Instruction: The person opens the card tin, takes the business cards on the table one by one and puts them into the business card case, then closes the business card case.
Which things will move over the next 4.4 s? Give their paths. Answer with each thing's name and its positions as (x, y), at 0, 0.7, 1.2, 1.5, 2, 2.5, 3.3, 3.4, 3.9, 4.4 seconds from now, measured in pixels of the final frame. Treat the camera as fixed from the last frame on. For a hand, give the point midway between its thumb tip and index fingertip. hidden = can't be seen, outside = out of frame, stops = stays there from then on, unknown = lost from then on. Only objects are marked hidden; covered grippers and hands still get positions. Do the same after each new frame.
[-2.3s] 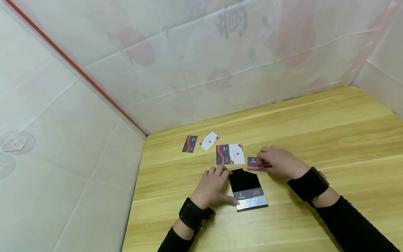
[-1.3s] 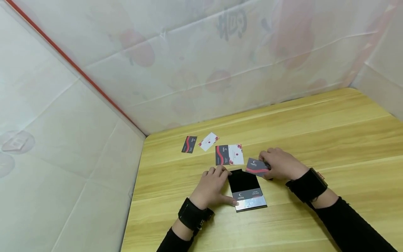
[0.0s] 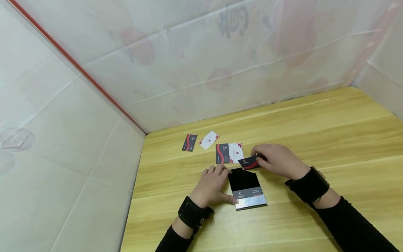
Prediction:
dark business card with red stripe: (251, 162) (244, 174) (244, 184) (243, 186) (244, 187) (245, 190) (245, 193) stops
right hand: (259, 160) (256, 170) (252, 178) (251, 181) (253, 184) (254, 188) (255, 192) stops

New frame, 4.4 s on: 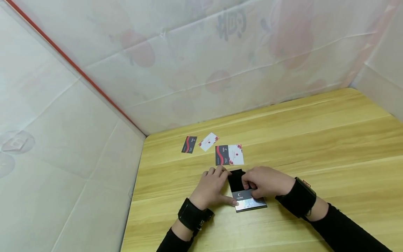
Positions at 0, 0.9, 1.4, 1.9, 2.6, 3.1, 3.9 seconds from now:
white business card with red flowers: (236, 155) (236, 155) (236, 155) (236, 155) (236, 154) (245, 151) (258, 157)
right hand: (255, 194) (254, 194) (251, 191) (254, 183) (247, 172) (258, 167) (271, 170)

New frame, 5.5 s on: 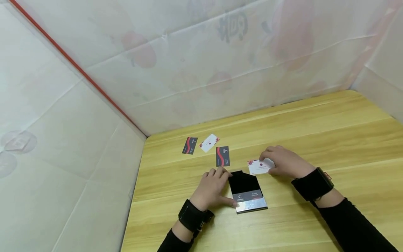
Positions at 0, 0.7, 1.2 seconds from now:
white business card with red flowers: (261, 166) (259, 165) (251, 172)
right hand: (268, 169) (268, 164) (258, 169)

